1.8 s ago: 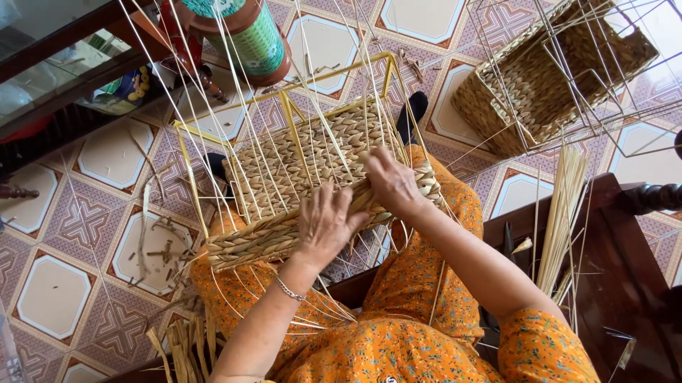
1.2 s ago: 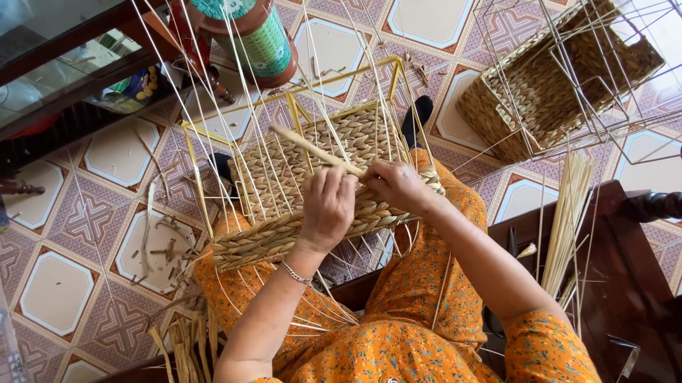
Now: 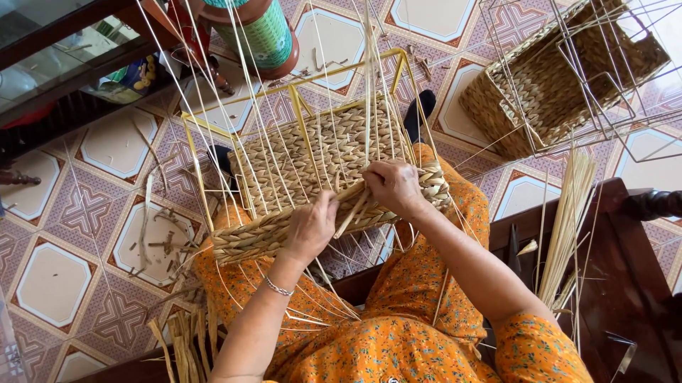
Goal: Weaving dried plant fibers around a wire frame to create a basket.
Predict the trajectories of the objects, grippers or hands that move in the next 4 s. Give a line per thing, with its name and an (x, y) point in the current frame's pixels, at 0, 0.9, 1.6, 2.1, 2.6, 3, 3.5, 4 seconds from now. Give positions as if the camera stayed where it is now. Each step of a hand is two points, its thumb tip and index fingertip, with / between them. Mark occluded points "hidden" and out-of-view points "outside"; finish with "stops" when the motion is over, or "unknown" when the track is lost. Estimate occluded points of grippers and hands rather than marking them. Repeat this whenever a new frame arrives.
partly woven basket on yellow wire frame: (318, 166) (322, 169) (324, 161) (326, 163) (332, 168) (327, 173) (319, 173) (328, 165)
short dried fiber strand: (352, 213) (344, 168) (313, 173) (352, 209) (363, 208) (358, 215) (348, 223) (346, 236)
long dried fiber strand: hidden hidden hidden hidden (202, 338) (173, 303) (246, 253) (265, 243)
left hand: (335, 200)/(332, 198) (331, 171)/(325, 152) (351, 191)/(349, 182) (336, 194)/(334, 193) (178, 302)/(170, 300) (173, 304)/(179, 306) (342, 200)/(336, 198) (369, 192)/(364, 193)
right hand: (366, 173)/(368, 175) (363, 182)/(359, 179) (362, 182)/(361, 180) (363, 178)/(364, 172) (377, 168)/(379, 163) (378, 175)/(378, 169) (372, 192)/(372, 190) (371, 184)/(374, 178)

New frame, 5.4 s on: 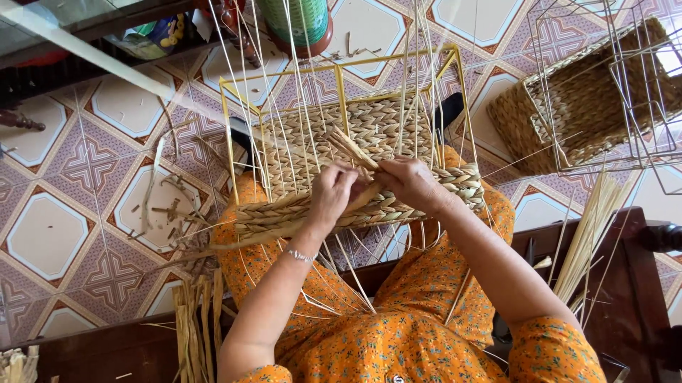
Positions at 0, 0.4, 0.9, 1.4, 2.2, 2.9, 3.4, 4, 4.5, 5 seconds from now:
long dried fiber strand: (272, 234) (336, 245) (333, 247) (263, 227) (293, 122) (376, 103) (307, 159) (288, 205) (283, 212) (336, 183)
left hand: (356, 172)/(355, 179) (358, 185)/(356, 174) (338, 192)/(335, 194) (321, 199)/(325, 199) (349, 171)/(356, 159) (346, 165)/(340, 164) (316, 195)/(318, 194) (271, 217)/(290, 234) (335, 164)/(328, 162) (342, 184)/(346, 185)
right hand: (377, 177)/(382, 175) (371, 179)/(370, 176) (370, 171)/(376, 168) (360, 188)/(356, 179) (364, 165)/(369, 161) (364, 174)/(363, 167) (364, 174)/(362, 165) (347, 188)/(346, 184) (358, 179)/(362, 171) (357, 176)/(357, 170)

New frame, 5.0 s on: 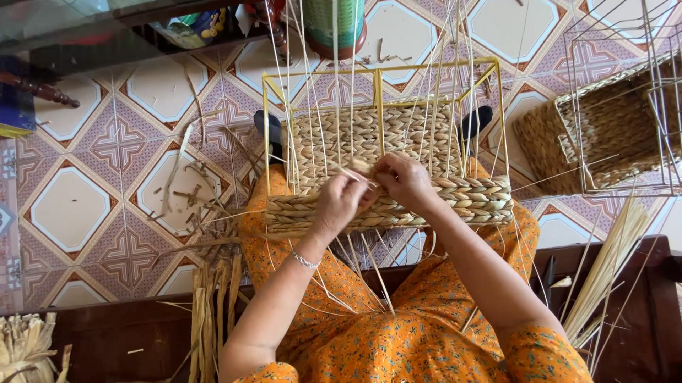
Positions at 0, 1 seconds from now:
long dried fiber strand: (357, 181) (354, 216)
left hand: (363, 183)/(366, 184) (193, 234)/(190, 230)

